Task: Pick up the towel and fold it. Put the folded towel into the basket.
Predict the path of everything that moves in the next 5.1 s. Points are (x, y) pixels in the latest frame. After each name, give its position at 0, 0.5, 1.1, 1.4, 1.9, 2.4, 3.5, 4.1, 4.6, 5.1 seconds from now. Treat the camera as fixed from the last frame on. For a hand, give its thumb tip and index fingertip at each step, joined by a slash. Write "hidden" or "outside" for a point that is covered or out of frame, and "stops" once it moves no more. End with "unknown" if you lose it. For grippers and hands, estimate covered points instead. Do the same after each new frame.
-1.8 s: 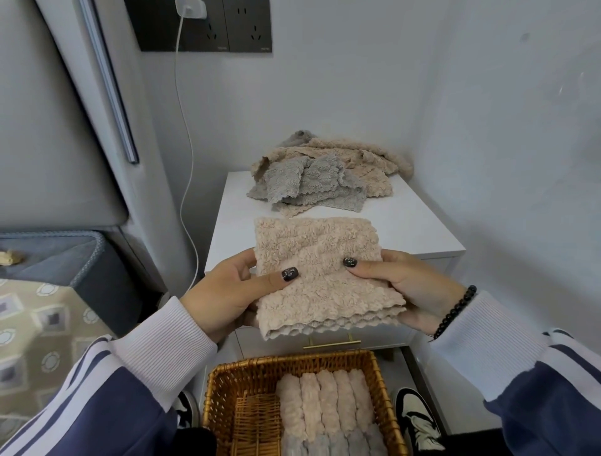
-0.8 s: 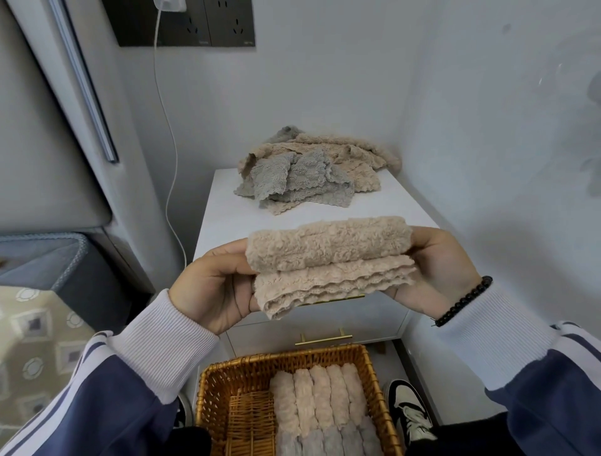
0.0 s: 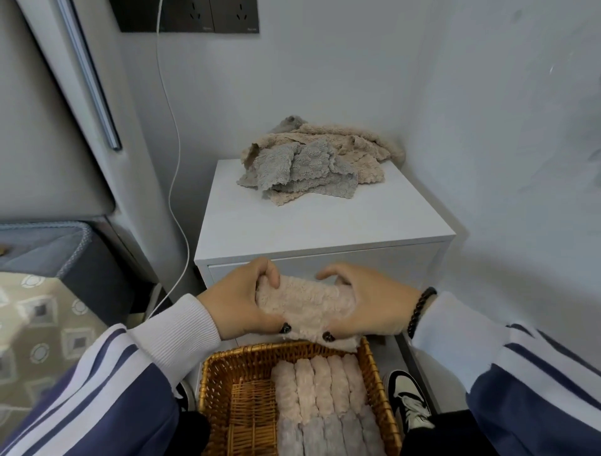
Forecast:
beige textured towel: (308, 308) (290, 324) (270, 373) (256, 380) (252, 399) (264, 416) (283, 411) (277, 402) (267, 389) (267, 389)
left hand: (283, 324)/(277, 285) (264, 336)/(254, 305) (260, 369)/(257, 374) (260, 370)/(250, 378) (257, 381)/(254, 389) (268, 371)/(254, 386) (286, 362)/(284, 378) (277, 365)/(279, 375) (295, 336)/(298, 341) (271, 318)/(271, 315)
right hand: (322, 332)/(313, 282) (305, 349)/(312, 331) (265, 387)/(268, 382) (257, 407)/(249, 399) (256, 412)/(253, 389) (259, 417)/(263, 400) (278, 423)/(276, 412) (311, 397)/(308, 389) (342, 331)/(337, 330) (334, 316)/(333, 319)

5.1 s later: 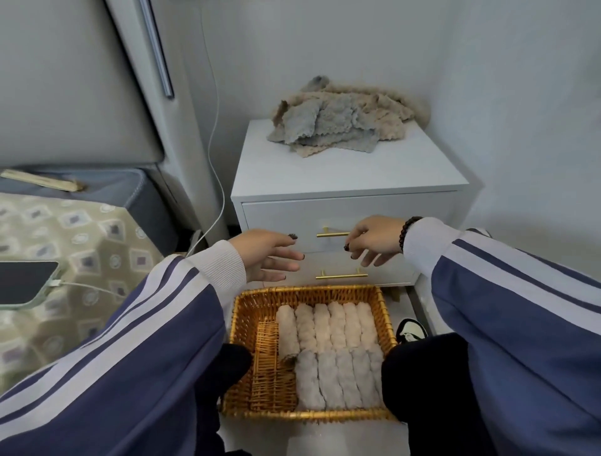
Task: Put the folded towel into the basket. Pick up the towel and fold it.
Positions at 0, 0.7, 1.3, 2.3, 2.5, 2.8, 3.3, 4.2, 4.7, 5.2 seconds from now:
gray textured towel: (326, 124) (326, 124) (326, 124) (348, 159) (339, 157) (334, 205) (322, 195) (323, 180) (324, 189) (321, 179)
left hand: (293, 240)/(293, 242) (298, 160)/(305, 153) (283, 132)/(289, 124) (305, 145)/(297, 150) (278, 100)/(283, 106) (273, 150)/(273, 152) (260, 151)/(269, 157) (264, 143)/(258, 123) (289, 171)/(263, 167) (271, 146)/(281, 129)
right hand: (347, 244)/(346, 249) (346, 167)/(338, 165) (305, 134)/(307, 97) (348, 67)/(350, 76) (374, 63)/(374, 74) (391, 121)/(407, 129) (380, 127)/(374, 127) (380, 141)/(382, 129) (377, 172)/(380, 166) (368, 148)/(367, 139)

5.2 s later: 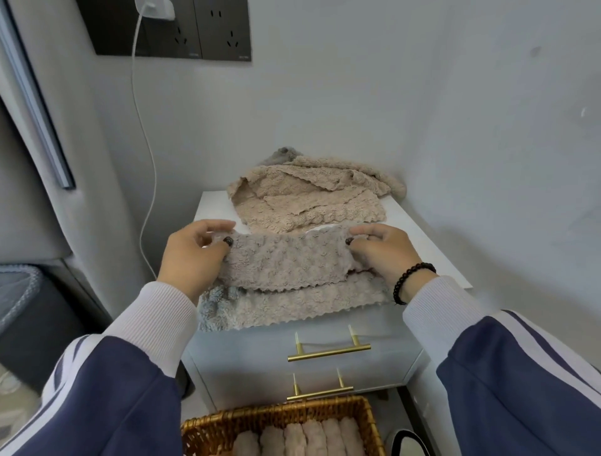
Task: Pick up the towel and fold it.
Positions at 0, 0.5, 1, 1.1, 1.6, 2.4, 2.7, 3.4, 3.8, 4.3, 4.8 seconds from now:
gray textured towel: (291, 277) (301, 282) (302, 284) (303, 284) (299, 284) (295, 284) (295, 284) (295, 284) (301, 294) (299, 304) (299, 321)
left hand: (224, 245)/(236, 225) (233, 279)/(231, 254) (241, 285)/(243, 256) (242, 289)/(244, 261) (237, 299)/(237, 267) (253, 272)/(253, 244) (279, 266)/(264, 240) (244, 255)/(242, 246) (244, 272)/(226, 269) (223, 303)/(214, 285) (183, 280)/(195, 281)
right hand: (351, 245)/(347, 232) (382, 255)/(377, 252) (375, 283)/(375, 274) (376, 286)/(379, 278) (376, 287)/(377, 279) (342, 239)/(333, 226) (303, 266)/(292, 244) (331, 255)/(334, 240) (354, 269)/(361, 252) (387, 280)/(395, 271) (407, 253)/(410, 261)

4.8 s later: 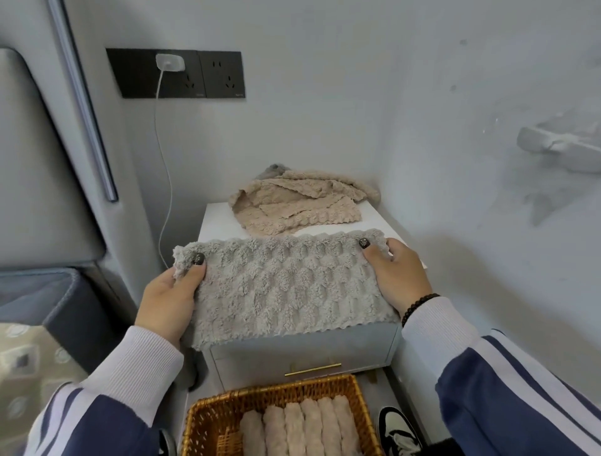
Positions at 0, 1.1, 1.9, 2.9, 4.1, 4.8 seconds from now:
gray textured towel: (286, 287) (280, 290) (286, 320) (290, 333) (298, 351) (279, 305)
left hand: (203, 260)/(211, 262) (212, 268)/(221, 261) (266, 278)/(284, 290) (288, 314)/(287, 291) (282, 300)/(282, 304) (242, 268)/(250, 278)
right hand: (362, 237)/(369, 244) (347, 242)/(353, 252) (277, 287)/(271, 275) (285, 273)/(296, 259) (292, 328)/(292, 308) (296, 289)/(284, 290)

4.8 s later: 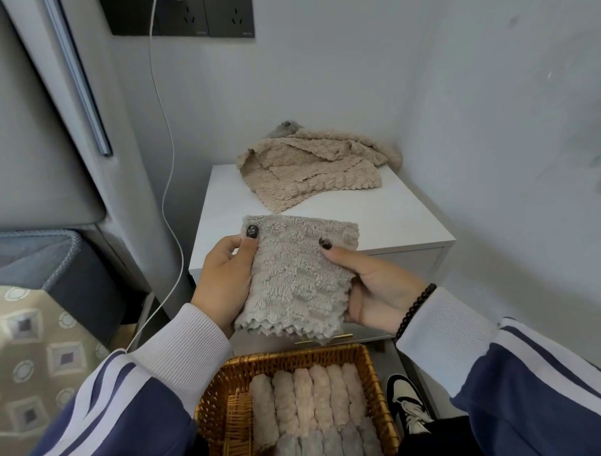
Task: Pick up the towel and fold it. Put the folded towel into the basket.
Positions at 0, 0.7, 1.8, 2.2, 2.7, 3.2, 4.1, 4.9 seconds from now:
gray textured towel: (297, 276) (310, 285) (343, 261) (333, 279) (328, 308) (281, 380) outside outside
left hand: (254, 234)/(264, 246) (304, 276)/(293, 249) (288, 285)/(304, 249) (269, 253)/(290, 257) (301, 317)/(291, 263) (261, 393)/(267, 360) outside outside
right hand: (318, 260)/(302, 260) (326, 284)/(320, 268) (395, 267)/(370, 236) (389, 258)/(356, 258) (332, 330)/(327, 274) (296, 369)/(287, 335) (258, 453)/(244, 440) outside

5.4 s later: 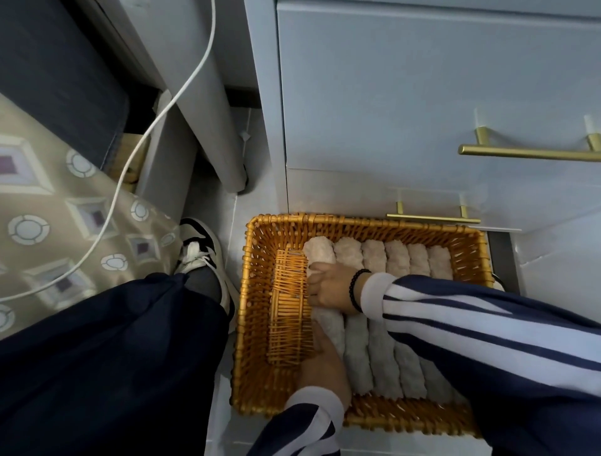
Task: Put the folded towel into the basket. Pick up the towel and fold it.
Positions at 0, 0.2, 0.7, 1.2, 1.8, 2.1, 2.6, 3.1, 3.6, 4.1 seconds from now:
gray textured towel: (329, 338) (335, 338) (336, 330) (333, 338) (365, 418) (365, 418) (365, 418) hidden hidden hidden
left hand: (331, 370)/(313, 318) (342, 374)/(325, 322) (378, 358)/(318, 310) (369, 358)/(308, 312) (370, 329)/(343, 293) (438, 297)/(431, 257) outside unknown
right hand: (340, 303)/(325, 301) (338, 296)/(317, 289) (336, 304)/(317, 296) (360, 287)/(328, 278) (454, 307)/(412, 291) (589, 296)/(524, 268) outside outside outside unknown

